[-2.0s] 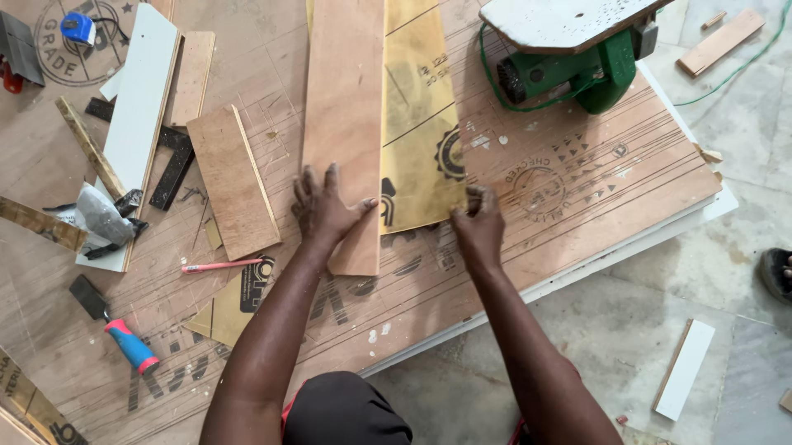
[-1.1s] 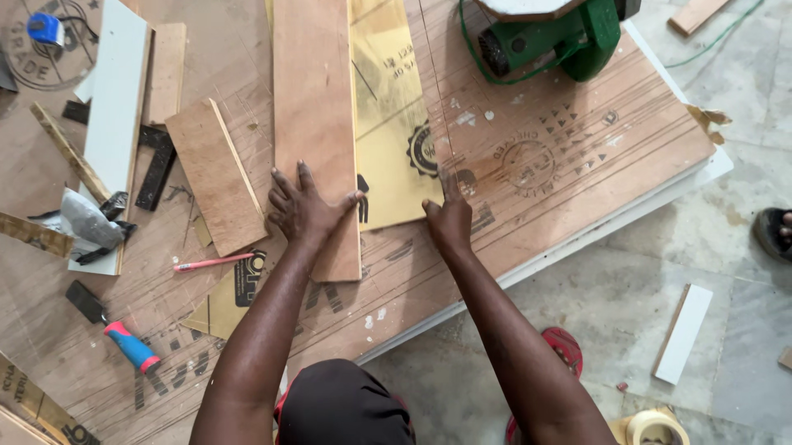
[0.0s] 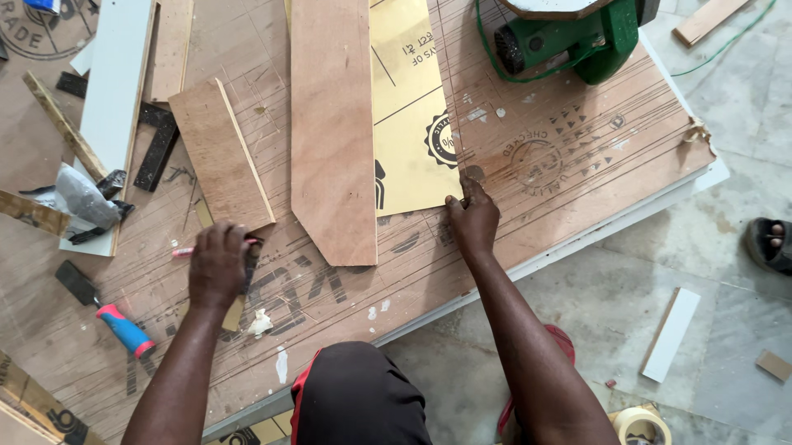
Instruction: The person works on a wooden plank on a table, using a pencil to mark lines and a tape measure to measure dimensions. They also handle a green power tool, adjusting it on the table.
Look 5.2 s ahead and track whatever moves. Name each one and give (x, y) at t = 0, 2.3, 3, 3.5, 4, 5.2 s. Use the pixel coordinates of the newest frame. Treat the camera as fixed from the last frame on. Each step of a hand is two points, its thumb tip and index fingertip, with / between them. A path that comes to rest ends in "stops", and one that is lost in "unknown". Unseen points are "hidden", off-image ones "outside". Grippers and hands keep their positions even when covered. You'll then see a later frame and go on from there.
green circular saw with white base plate: (569, 30) (569, 30) outside outside outside (656, 15)
red pencil: (213, 247) (453, 128) stops
long yellow printed laminate sheet: (411, 105) (444, 60) stops
small yellow laminate scrap: (203, 214) (203, 214) (219, 176) outside hidden hidden
left hand: (251, 243)/(240, 225) (259, 249)/(244, 247) (235, 187)/(227, 197) outside outside (604, 35)/(597, 30)

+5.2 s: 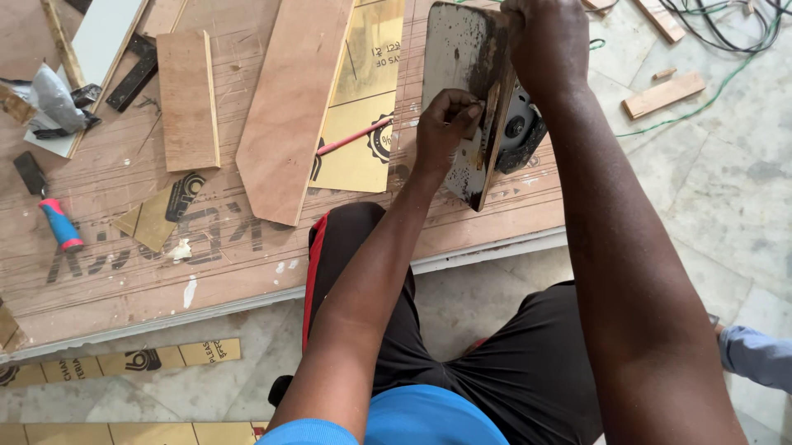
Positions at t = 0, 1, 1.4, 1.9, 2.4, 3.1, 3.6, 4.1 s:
green circular saw with white base plate: (483, 105) (488, 98) (494, 98) (486, 98) (484, 103) (513, 124) (518, 136) (529, 143)
small yellow laminate scrap: hidden (486, 118) (489, 135) hidden hidden hidden hidden hidden
left hand: (477, 108)/(474, 103) (513, 154)/(483, 125) (494, 133)/(483, 115) (476, 116)/(467, 114) (447, 198)/(437, 184) (541, 29)/(482, 15) (534, 50)/(505, 22) (565, 53)/(545, 42)
right hand: (519, 6)/(511, 14) (522, 16)/(514, 19) (519, 21)/(519, 11) (510, 21)/(511, 15) (511, 27)/(511, 13) (530, 66)/(537, 64) (695, 90)/(644, 98) (640, 45)/(584, 52)

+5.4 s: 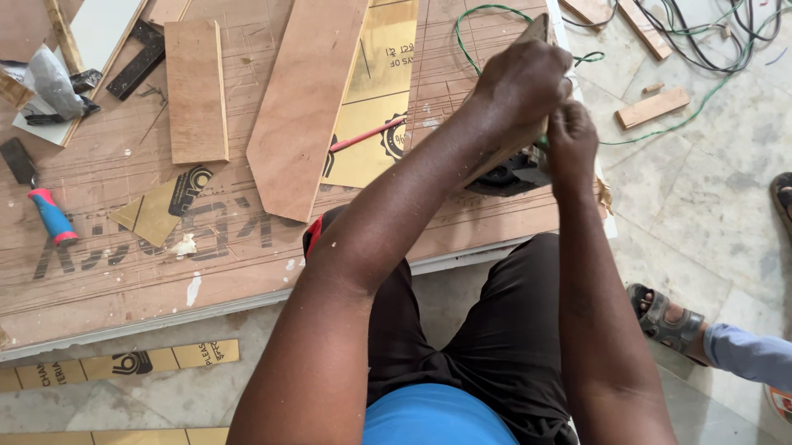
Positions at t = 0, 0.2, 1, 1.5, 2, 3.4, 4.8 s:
green circular saw with white base plate: (520, 148) (520, 150) (495, 132) (499, 129) (495, 122) (497, 105) (515, 103)
small yellow laminate scrap: hidden hidden hidden hidden hidden (470, 129) (493, 107)
left hand: (559, 76)/(550, 85) (569, 78)/(563, 82) (527, 29)/(523, 38) (542, 26)/(539, 31) (537, 21)/(531, 23) (466, 135)/(467, 125) (497, 135)/(490, 110)
right hand: (563, 101)/(551, 103) (628, 90)/(593, 81) (529, 96)/(517, 91) (525, 101)/(509, 97) (524, 89)/(518, 81) (542, 68)/(517, 77) (562, 44)/(559, 58)

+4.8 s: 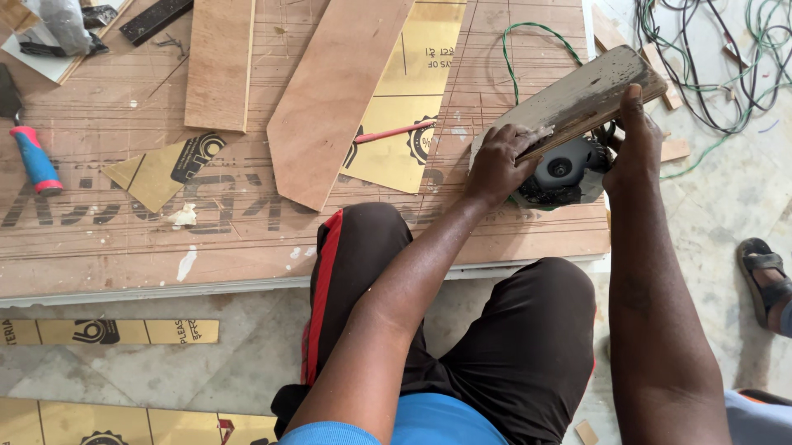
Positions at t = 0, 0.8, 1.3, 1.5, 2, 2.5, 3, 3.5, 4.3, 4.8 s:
left hand: (540, 161)/(539, 135) (535, 161)/(535, 137) (536, 161)/(535, 137) (538, 159)/(537, 128) (549, 157)/(540, 115) (545, 160)/(541, 110) (545, 160)/(541, 114) stops
right hand: (637, 90)/(614, 100) (627, 92)/(606, 101) (627, 92)/(605, 102) (626, 93)/(607, 102) (625, 93)/(606, 102) (627, 93)/(609, 100) (625, 94)/(607, 102) (623, 93)/(607, 99) (659, 95)/(624, 100) (614, 109)/(609, 102)

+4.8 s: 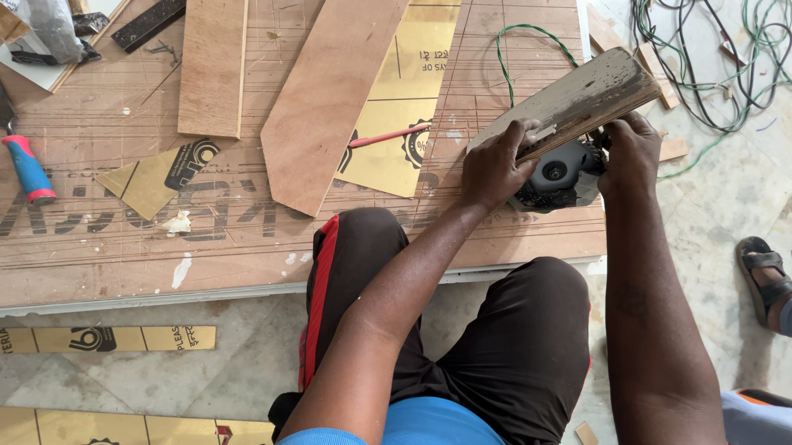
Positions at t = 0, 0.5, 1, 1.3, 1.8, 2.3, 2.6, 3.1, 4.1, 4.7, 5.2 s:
left hand: (539, 161)/(533, 125) (539, 162)/(534, 122) (538, 163)/(535, 129) (538, 163)/(535, 130) (540, 162)/(535, 129) (541, 163)/(536, 127) (539, 163)/(537, 126) (540, 163)/(539, 130) (545, 160)/(543, 126) (605, 136)/(570, 117) (593, 136)/(575, 117)

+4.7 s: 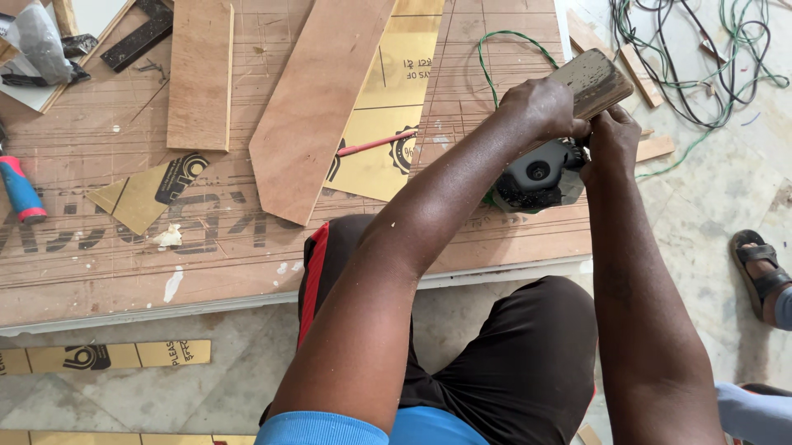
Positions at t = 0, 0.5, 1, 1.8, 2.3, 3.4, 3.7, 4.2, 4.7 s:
left hand: (586, 133)/(552, 117) (574, 134)/(556, 117) (569, 136)/(557, 126) stops
right hand: (591, 102)/(587, 98) (588, 113)/(585, 112) (577, 115)/(576, 115) (582, 117)/(578, 118) (584, 117)/(579, 120) (587, 119)/(581, 125) (591, 121)/(576, 133) (595, 133)/(579, 142) (592, 142)/(582, 145)

